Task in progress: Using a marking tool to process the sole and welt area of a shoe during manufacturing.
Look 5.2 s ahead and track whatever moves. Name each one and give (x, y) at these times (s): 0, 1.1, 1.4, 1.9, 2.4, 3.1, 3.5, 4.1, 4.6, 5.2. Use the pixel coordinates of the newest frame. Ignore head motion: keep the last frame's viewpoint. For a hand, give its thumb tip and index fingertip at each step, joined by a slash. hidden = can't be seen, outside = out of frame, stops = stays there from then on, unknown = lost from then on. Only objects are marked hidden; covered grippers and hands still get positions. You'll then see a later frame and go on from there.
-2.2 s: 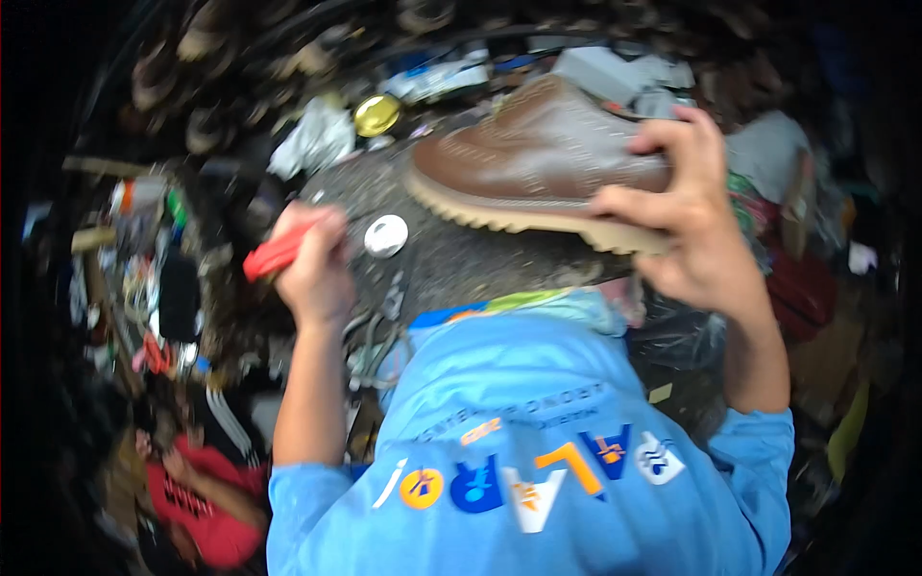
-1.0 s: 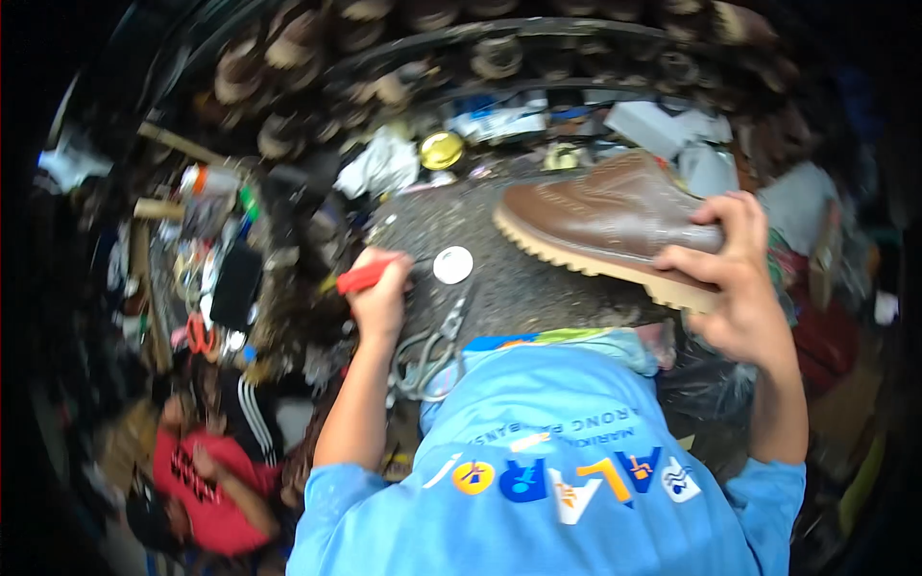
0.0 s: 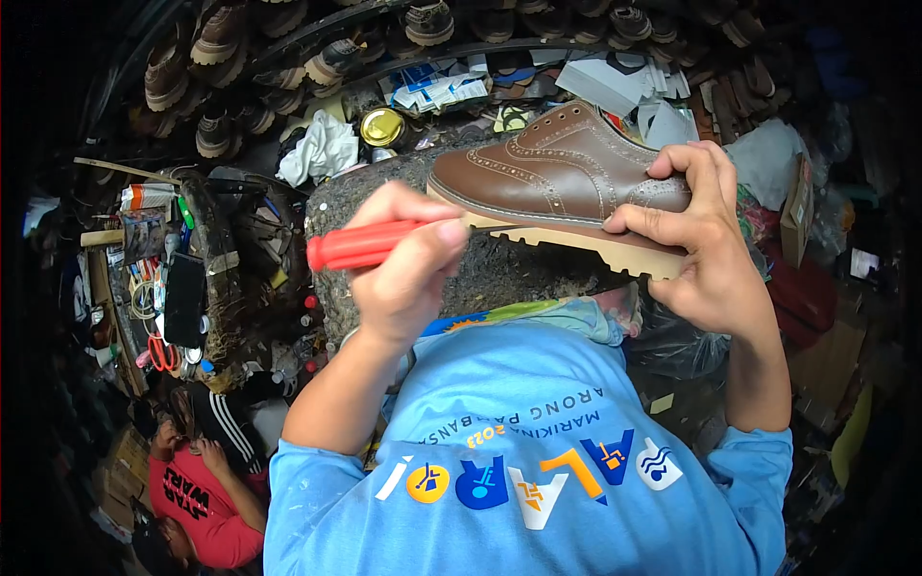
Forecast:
red-handled marking tool: (396, 242) (468, 227) (448, 217) (442, 230) (311, 260) (316, 261) (447, 219) (460, 218) (439, 211) (433, 224)
left hand: (451, 227)/(441, 226) (524, 221)/(514, 216) (493, 209)/(494, 205) (490, 214)/(492, 201) (345, 239)/(343, 242) (348, 238)/(345, 241) (506, 211)/(498, 209) (523, 209)/(514, 210) (484, 201)/(489, 197) (480, 205)/(486, 195)
right hand: (664, 267)/(627, 223) (658, 267)/(627, 226) (659, 260)/(627, 219) (675, 255)/(621, 220) (682, 255)/(635, 209) (675, 259)/(628, 213) (670, 256)/(620, 220) (663, 257)/(620, 220) (662, 252)/(621, 213) (675, 251)/(619, 215)

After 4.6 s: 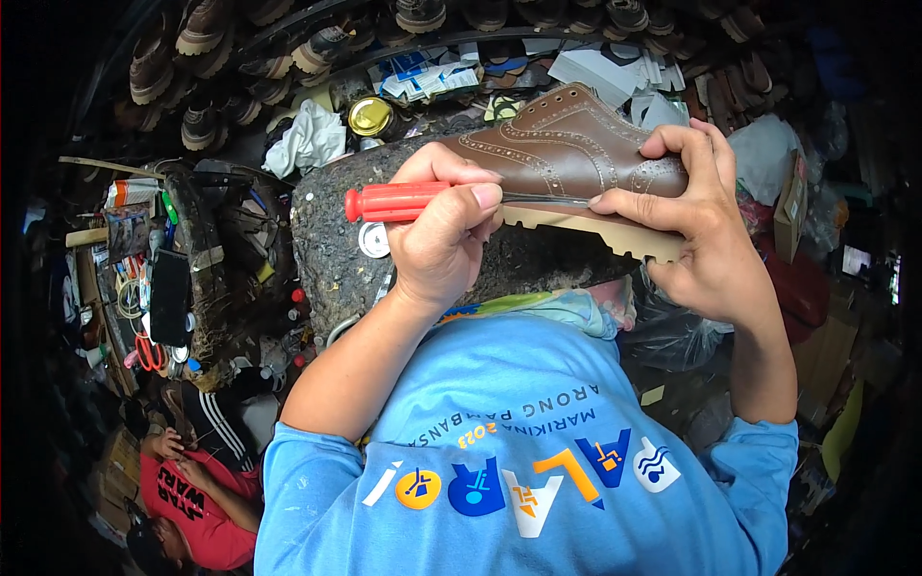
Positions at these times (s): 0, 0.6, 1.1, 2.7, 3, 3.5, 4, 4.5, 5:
brown leather brogue shoe: (565, 163) (556, 163) (544, 166) (552, 165) (552, 165) (567, 171) (564, 172) (558, 173) (549, 175)
red-handled marking tool: (426, 202) (421, 215) (296, 247) (438, 217) (430, 217) (442, 211) (454, 225) (307, 242) (311, 254)
left hand: (475, 191)/(479, 187) (470, 195)/(476, 185) (329, 226)/(327, 229) (501, 206)/(492, 206) (491, 207)/(482, 205) (492, 200)/(494, 193) (506, 206)/(500, 193) (342, 210)/(343, 208) (342, 234)/(338, 239)
right hand: (659, 245)/(618, 205) (673, 245)/(616, 207) (683, 238)/(621, 198) (673, 241)/(608, 209) (672, 243)/(612, 209) (659, 248)/(619, 210) (664, 246)/(618, 217) (660, 241)/(618, 209) (668, 240)/(622, 194)

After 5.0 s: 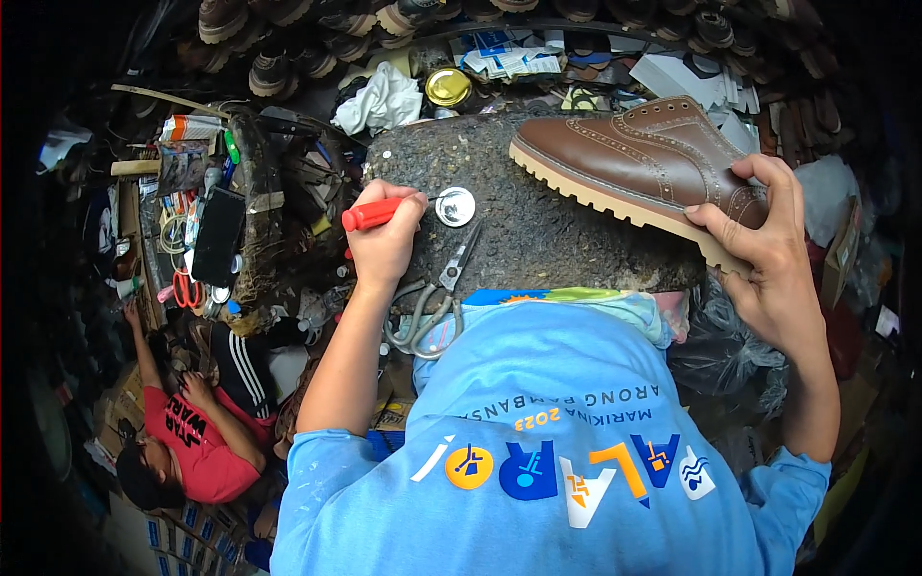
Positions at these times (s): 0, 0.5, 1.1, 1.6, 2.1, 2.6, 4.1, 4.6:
brown leather brogue shoe: (643, 176) (647, 171) (658, 166) (658, 167) (653, 167) stops
red-handled marking tool: (383, 212) (388, 201) (556, 186) (542, 184) (534, 196) (378, 205) (551, 185) (523, 183)
left hand: (420, 197)/(414, 201) (432, 176)/(430, 179) (620, 185)/(610, 188) (605, 188)/(596, 187) (585, 189)/(586, 180) (413, 191)/(413, 193) (613, 181)/(603, 187) (576, 172)/(576, 173)

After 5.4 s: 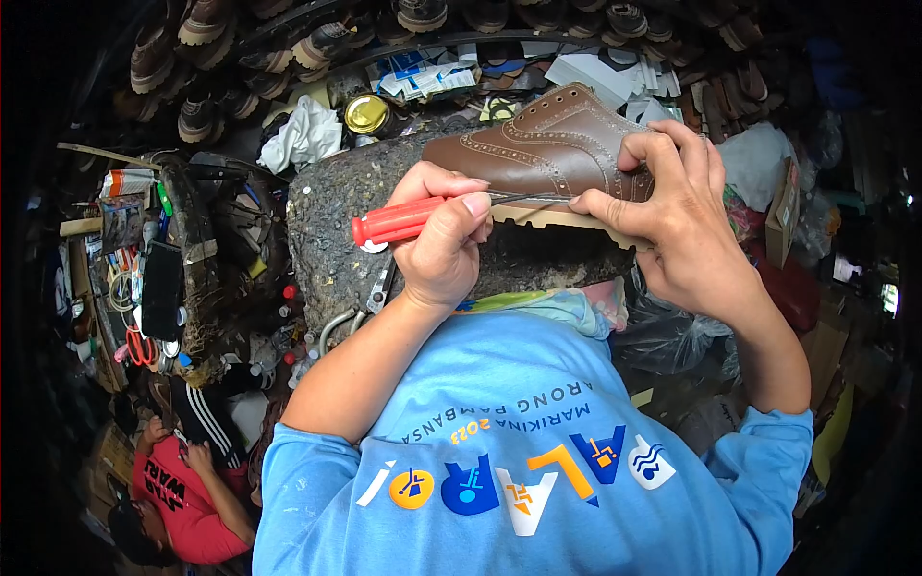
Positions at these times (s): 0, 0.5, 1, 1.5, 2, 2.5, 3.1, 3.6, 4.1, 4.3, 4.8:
brown leather brogue shoe: (547, 161) (552, 163) (556, 160) (581, 162) (572, 160) (572, 168) (578, 174) (575, 173) (571, 171) (573, 168) (561, 166)
red-handled marking tool: (419, 217) (420, 219) (416, 213) (302, 247) (311, 258) (305, 264) (492, 216) (491, 222) (470, 213) (473, 210) (292, 261)
left hand: (468, 197)/(465, 192) (466, 199)/(467, 193) (462, 189)/(466, 186) (336, 214)/(335, 211) (341, 234)/(337, 237) (339, 238)/(334, 239) (563, 213)/(547, 207) (562, 218)/(549, 209) (532, 205)/(535, 196) (538, 202)/(541, 191) (329, 227)/(325, 226)
right hand: (659, 229)/(593, 205) (659, 236)/(591, 209) (660, 237)/(604, 190) (664, 235)/(657, 192) (661, 226)/(675, 185) (654, 241)/(676, 196) (644, 256)/(661, 222) (640, 255)/(653, 224) (639, 255)/(651, 221) (638, 252)/(650, 219) (644, 244)/(653, 212)

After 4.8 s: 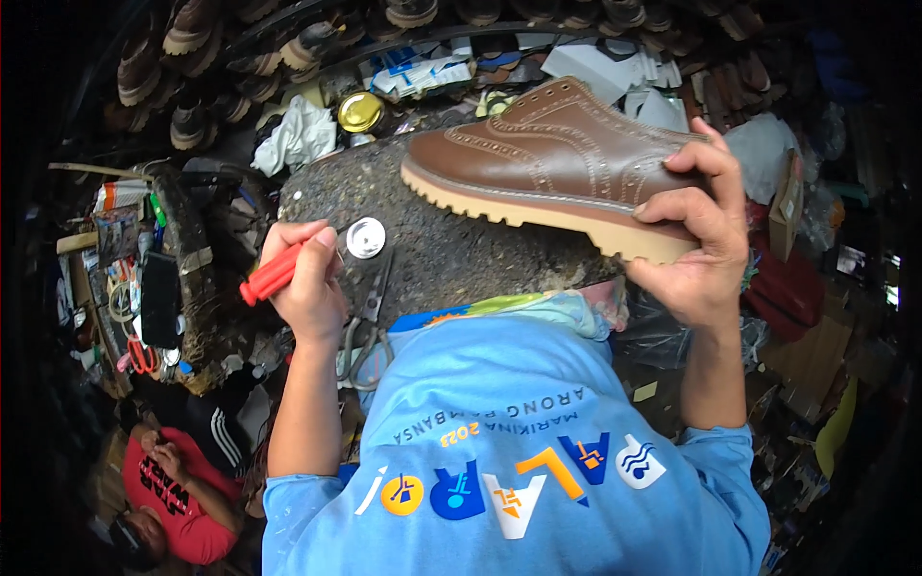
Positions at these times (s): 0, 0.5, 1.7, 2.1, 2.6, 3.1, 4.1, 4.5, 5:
red-handled marking tool: (285, 268) (304, 260) (479, 218) (480, 218) (454, 212) (456, 213) (304, 265) (303, 264) (432, 218)
left hand: (321, 232)/(318, 231) (334, 237)/(330, 242) (558, 210)/(545, 202) (562, 211)/(551, 207) (526, 201)/(525, 193) (525, 199)/(525, 195) (335, 242)/(331, 245) (331, 239)/(330, 239) (508, 204)/(496, 198)
right hand: (647, 248)/(656, 214) (654, 248)/(662, 217) (639, 251)/(649, 223) (639, 254)/(650, 223) (638, 253)/(652, 222) (642, 250)/(655, 212) (651, 246)/(657, 196) (650, 245)/(649, 189) (644, 251)/(638, 202)

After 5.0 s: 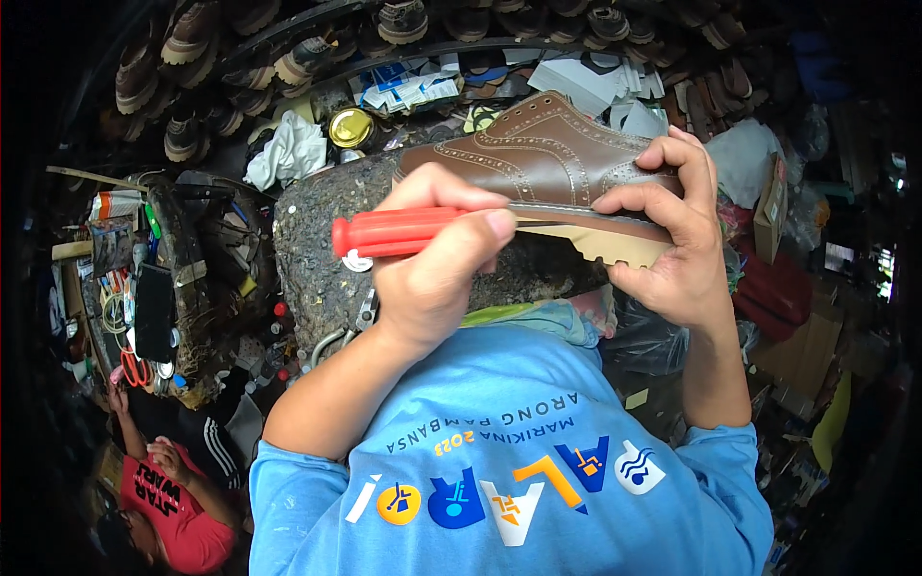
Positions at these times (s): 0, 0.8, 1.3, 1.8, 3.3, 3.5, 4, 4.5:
red-handled marking tool: (424, 230) (454, 225) (426, 224) (383, 246) (424, 229) (427, 229) (425, 228) (419, 230)
left hand: (496, 216)/(484, 211) (527, 212)/(513, 210) (486, 203)/(487, 200) (435, 226)/(439, 214) (493, 213)/(485, 211) (494, 213)/(488, 211) (490, 214)/(484, 212) (476, 214)/(478, 203)

